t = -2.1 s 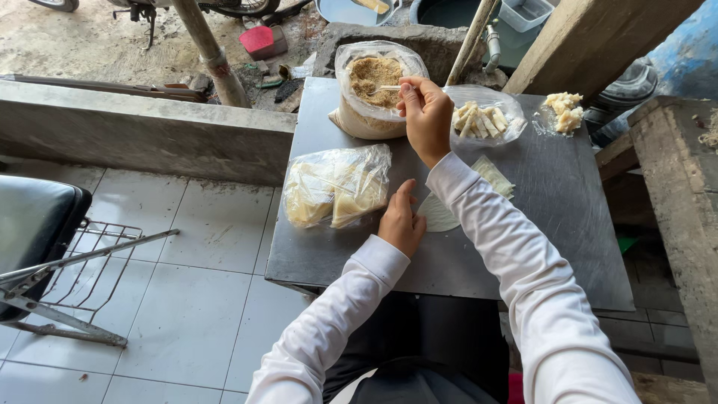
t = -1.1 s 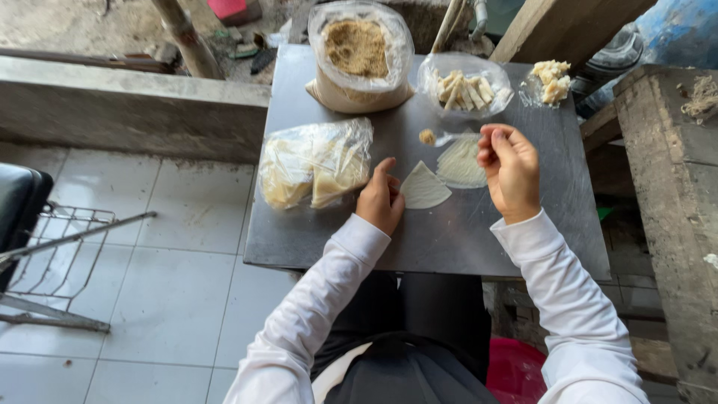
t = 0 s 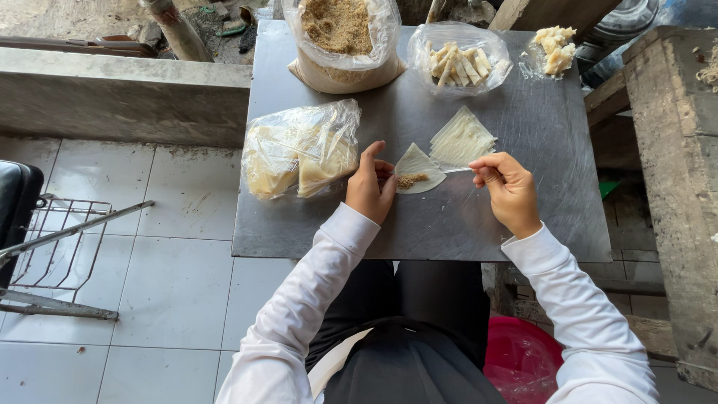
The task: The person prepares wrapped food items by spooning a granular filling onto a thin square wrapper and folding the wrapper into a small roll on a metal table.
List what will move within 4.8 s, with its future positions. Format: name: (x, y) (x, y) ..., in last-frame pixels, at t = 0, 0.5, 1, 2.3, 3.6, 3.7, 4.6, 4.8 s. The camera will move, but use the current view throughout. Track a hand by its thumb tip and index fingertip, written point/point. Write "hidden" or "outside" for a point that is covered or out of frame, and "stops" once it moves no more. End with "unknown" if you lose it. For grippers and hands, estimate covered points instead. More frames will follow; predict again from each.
clear plastic spoon: (448, 172) (399, 111) (340, 36) stops
left hand: (394, 177)/(380, 145) (398, 185)/(392, 150) (404, 180)/(403, 153) (408, 182)/(410, 156) (407, 181)/(408, 155) (405, 182)/(407, 154) (401, 187)/(414, 164) (400, 180)/(406, 155)
right hand: (480, 166)/(472, 166) (451, 61)/(446, 50) (448, 149)/(448, 145) (435, 173)/(443, 174) (427, 175)/(430, 168) (421, 179)/(425, 169) (414, 187)/(410, 178) (412, 195)/(411, 181)

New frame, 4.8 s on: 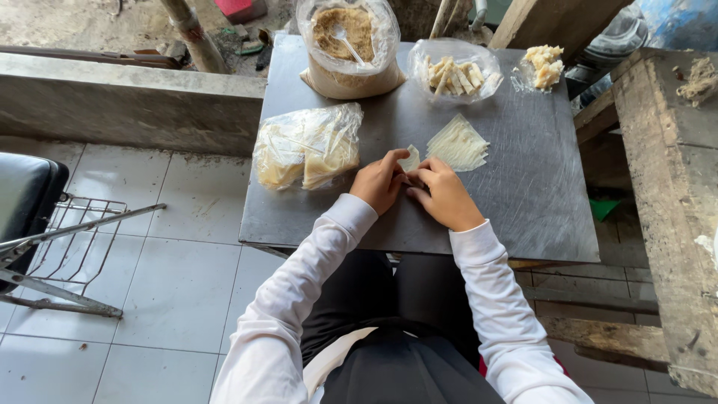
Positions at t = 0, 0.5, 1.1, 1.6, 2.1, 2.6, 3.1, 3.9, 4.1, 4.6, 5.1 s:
thin pastry wrapper: (409, 164) (409, 164) (411, 162) (411, 167) (408, 161) (414, 159) (413, 158) (413, 158) (414, 157) (412, 151) (474, 54)
left hand: (400, 177)/(405, 153) (406, 177)/(408, 154) (405, 172)/(407, 156) (401, 174)/(413, 155) (406, 169)/(399, 147) (406, 165)/(411, 148) (405, 168)/(410, 149) (405, 158)/(408, 143) (405, 154)/(403, 129) (397, 133)/(390, 96) (431, 136)/(437, 112)
right hand: (410, 190)/(410, 177) (410, 191)/(409, 178) (414, 183)/(415, 176) (417, 175)/(420, 167) (412, 170)/(422, 167) (421, 167)/(425, 162) (420, 172)/(423, 164) (421, 160)/(424, 155) (419, 157)/(428, 150) (411, 155)/(415, 142) (459, 51)/(473, 51)

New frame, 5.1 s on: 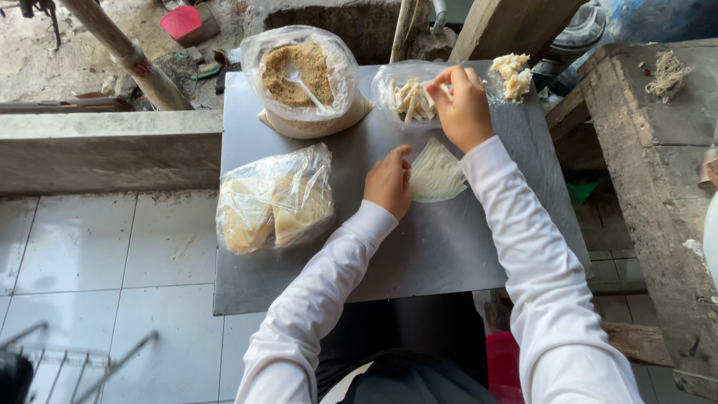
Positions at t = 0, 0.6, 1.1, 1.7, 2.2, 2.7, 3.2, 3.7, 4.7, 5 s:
clear plastic spoon: (304, 86) (304, 86) (304, 86) (304, 86) (304, 86) (298, 95) (300, 92) (302, 83) (409, 196) (413, 236)
thin pastry wrapper: hidden (433, 171) (439, 177) (501, 140) (392, 235) stops
left hand: (405, 173)/(409, 149) (404, 186)/(407, 162) (402, 186)/(405, 164) (405, 183)/(407, 162) (367, 227)/(362, 205) (365, 243)/(353, 222) (366, 244)/(358, 221) (358, 243)/(357, 217) (360, 240)/(351, 212) (361, 238)/(350, 211)
right hand: (424, 86)/(439, 84) (417, 192)/(420, 188) (445, 171)/(446, 175) (515, 108)/(518, 111) (375, 215)/(374, 209) (305, 122)/(317, 110) (311, 113)/(319, 101) (322, 69)/(318, 72) (449, 194)/(440, 191) (445, 232)/(437, 228)

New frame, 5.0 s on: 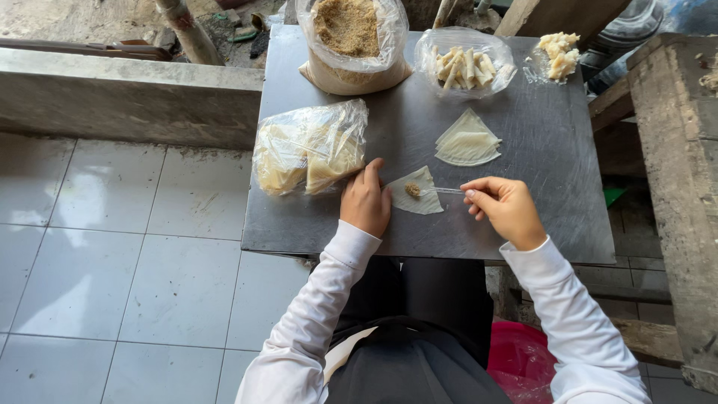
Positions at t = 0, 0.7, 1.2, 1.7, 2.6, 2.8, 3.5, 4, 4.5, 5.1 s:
clear plastic spoon: (440, 190) (457, 196) (352, 33) stops
thin pastry wrapper: (416, 193) (416, 193) (416, 193) (417, 193) (418, 185) (419, 185) (416, 182) (415, 181) stops
left hand: (386, 190)/(380, 162) (383, 181)/(383, 154) (385, 190)/(394, 162) (397, 186)/(402, 161) (403, 189)/(410, 159) (399, 189)/(406, 155) (395, 187)/(412, 162) (406, 188)/(411, 154) (408, 183)/(414, 164) (407, 179)/(414, 163)
right hand: (471, 192)/(463, 188) (482, 211)/(481, 203) (384, 46)/(403, 16) (436, 214)/(441, 205) (421, 199)/(426, 191) (419, 201)/(419, 192) (408, 205)/(413, 194) (413, 190)/(426, 183) stops

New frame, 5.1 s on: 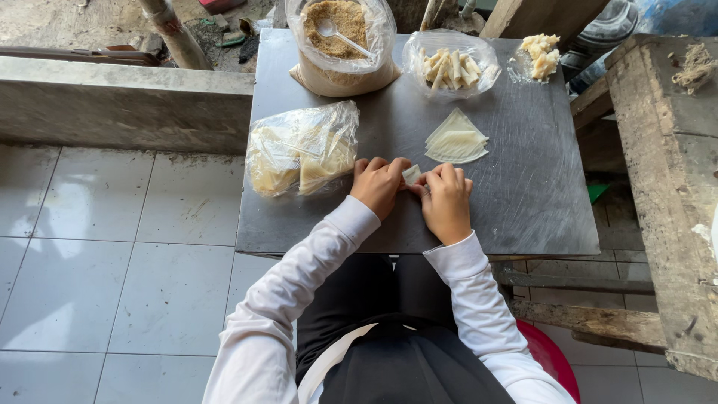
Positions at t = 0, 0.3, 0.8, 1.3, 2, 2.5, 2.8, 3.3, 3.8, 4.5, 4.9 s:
clear plastic spoon: (343, 38) (343, 38) (343, 38) (343, 38) (343, 38) (343, 38) (343, 38) (343, 38) (337, 37) (317, 46) (323, 47)
thin pastry wrapper: hidden hidden hidden hidden (454, 138) (480, 123) (445, 142) (417, 190) stops
left hand: (401, 179)/(407, 164) (402, 178)/(396, 156) (403, 183)/(392, 151) (400, 139)/(388, 109) (428, 148)/(427, 120) (429, 129)/(427, 109) (405, 136)/(400, 126) (391, 188)/(379, 161) (390, 196)/(383, 171) stops
right hand: (412, 188)/(419, 185) (413, 184)/(421, 181) (415, 183)/(427, 174) (413, 171)/(419, 159) (445, 140)/(454, 124) (493, 99)/(492, 99) (444, 136)/(442, 134) (403, 93)/(404, 84) (359, 51)/(362, 42) (324, 71)/(328, 47) (339, 55)/(336, 46)

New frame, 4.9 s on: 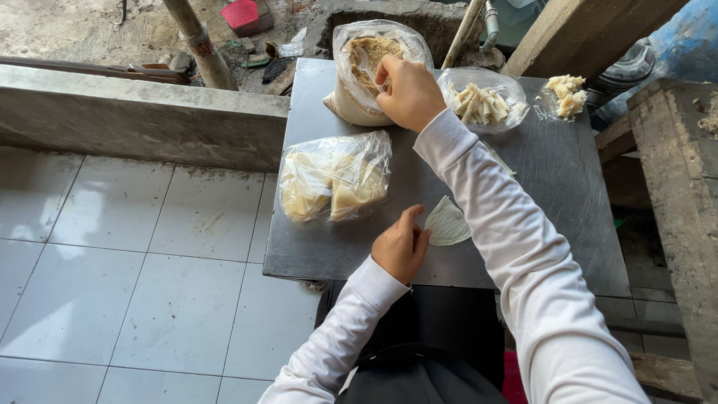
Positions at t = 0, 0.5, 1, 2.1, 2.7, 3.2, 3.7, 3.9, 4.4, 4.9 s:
clear plastic spoon: (369, 81) (391, 53) (401, 86) (428, 77) (476, 222) (475, 224) (481, 227) (487, 226) (418, 69) (394, 75)
left hand: (429, 230)/(422, 208) (430, 231)/(423, 208) (432, 230)/(424, 208) (429, 233)/(423, 208) (429, 231)/(425, 205) (432, 229)/(425, 204) (434, 231)/(430, 205) (432, 228)/(434, 207) (440, 234)/(444, 212) (442, 233)/(443, 210)
right hand: (384, 89)/(382, 81) (401, 45)/(400, 42) (411, 91)/(410, 86) (459, 88)/(458, 80) (508, 230)/(504, 221) (505, 228)/(502, 222) (511, 230)/(508, 226) (521, 229)/(518, 224) (449, 77)/(451, 65) (485, 209)/(492, 200)

